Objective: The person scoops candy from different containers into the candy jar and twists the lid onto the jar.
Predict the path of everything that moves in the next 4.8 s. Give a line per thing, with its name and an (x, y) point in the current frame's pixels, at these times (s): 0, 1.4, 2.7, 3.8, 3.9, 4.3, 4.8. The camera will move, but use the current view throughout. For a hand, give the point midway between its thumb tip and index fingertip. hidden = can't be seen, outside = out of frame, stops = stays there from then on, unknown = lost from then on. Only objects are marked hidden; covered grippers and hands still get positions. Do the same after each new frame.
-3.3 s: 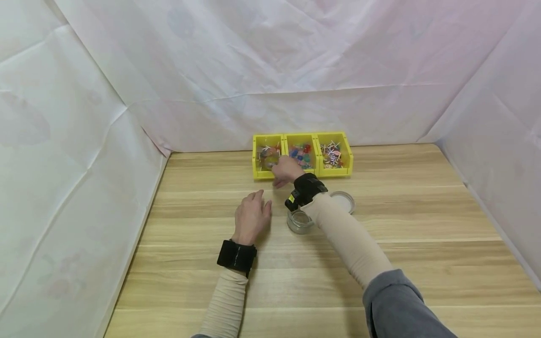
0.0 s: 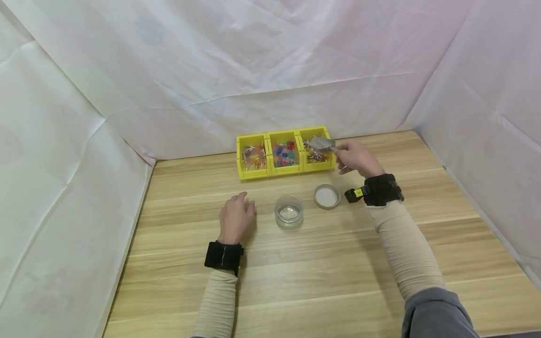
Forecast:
metal scoop: (321, 145) (318, 156) stops
left hand: (249, 198) (249, 197) (248, 177) (262, 180) stops
right hand: (334, 152) (330, 160) (329, 160) (324, 157) stops

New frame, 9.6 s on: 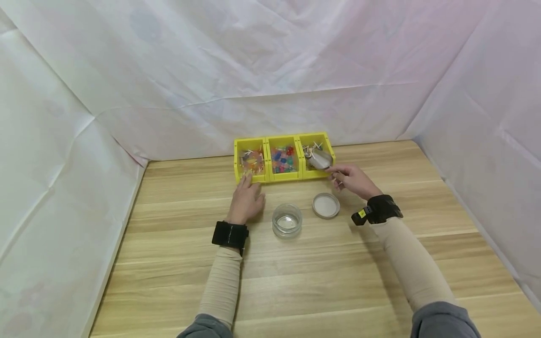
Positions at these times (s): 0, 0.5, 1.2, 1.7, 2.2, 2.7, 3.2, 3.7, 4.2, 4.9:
metal scoop: (320, 161) (321, 162) (323, 164) (326, 166) (329, 166) (330, 167) (326, 168) (322, 173) (318, 177) (316, 184)
small wrapped lollipop: hidden hidden (310, 159) (312, 160) (315, 161) (315, 161) (311, 162) (307, 167) (301, 170) (297, 176)
right hand: (331, 173) (332, 176) (334, 177) (337, 179) (339, 181) (341, 182) (339, 183) (336, 189) (335, 192) (334, 200)

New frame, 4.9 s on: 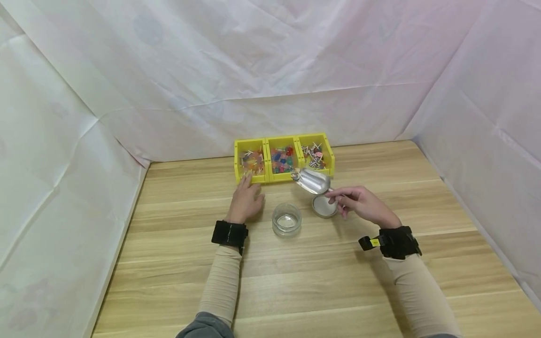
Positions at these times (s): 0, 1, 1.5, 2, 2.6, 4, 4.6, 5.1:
metal scoop: (314, 183) (310, 189) (305, 193) (302, 194) (305, 196) (311, 201) stops
small wrapped lollipop: (296, 176) (290, 184) (284, 188) (280, 190) (283, 192) (286, 199) stops
left hand: (261, 191) (261, 191) (261, 190) (261, 190) (262, 190) (261, 196) (272, 214) (284, 217)
right hand: (332, 199) (331, 207) (328, 210) (326, 211) (331, 211) (338, 214) stops

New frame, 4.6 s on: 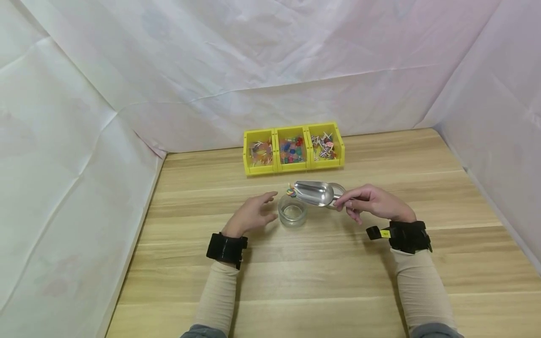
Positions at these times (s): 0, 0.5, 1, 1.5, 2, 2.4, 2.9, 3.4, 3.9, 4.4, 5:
clear candy jar: (292, 211) (293, 210) (293, 210) (293, 207) (290, 201) stops
left hand: (277, 205) (289, 208) (295, 208) (296, 205) (293, 200) (292, 197) (290, 197) (291, 199) (290, 200) (285, 205) (277, 205)

